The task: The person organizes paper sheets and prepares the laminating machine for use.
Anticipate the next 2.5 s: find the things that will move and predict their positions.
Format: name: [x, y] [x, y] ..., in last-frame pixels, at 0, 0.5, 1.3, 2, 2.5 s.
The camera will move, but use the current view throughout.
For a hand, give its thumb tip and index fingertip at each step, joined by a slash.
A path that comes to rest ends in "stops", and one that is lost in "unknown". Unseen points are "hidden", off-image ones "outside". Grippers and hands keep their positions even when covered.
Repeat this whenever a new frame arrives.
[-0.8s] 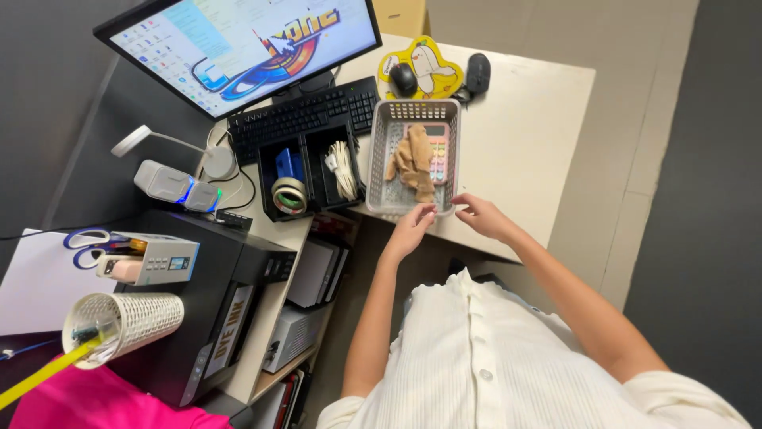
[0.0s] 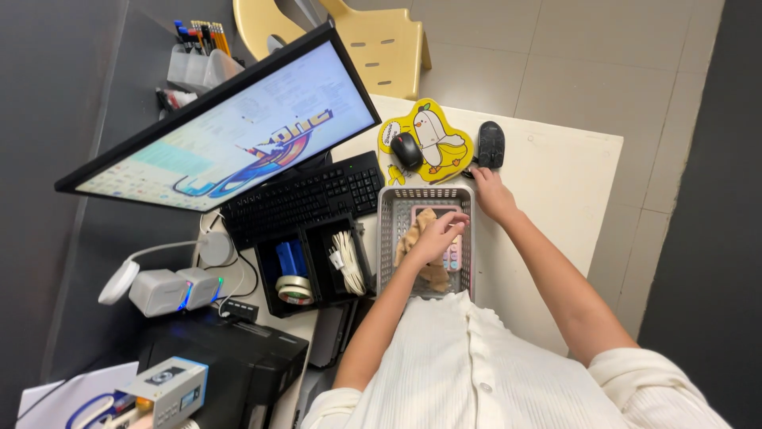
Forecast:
black mouse with bundled cable: [489, 147] [530, 195] outside outside outside
left hand: [462, 227]/[468, 219] [472, 240]/[475, 229] [449, 399]/[434, 376] outside outside
right hand: [481, 191]/[472, 169] [513, 217]/[520, 211] [419, 376]/[420, 352] outside outside

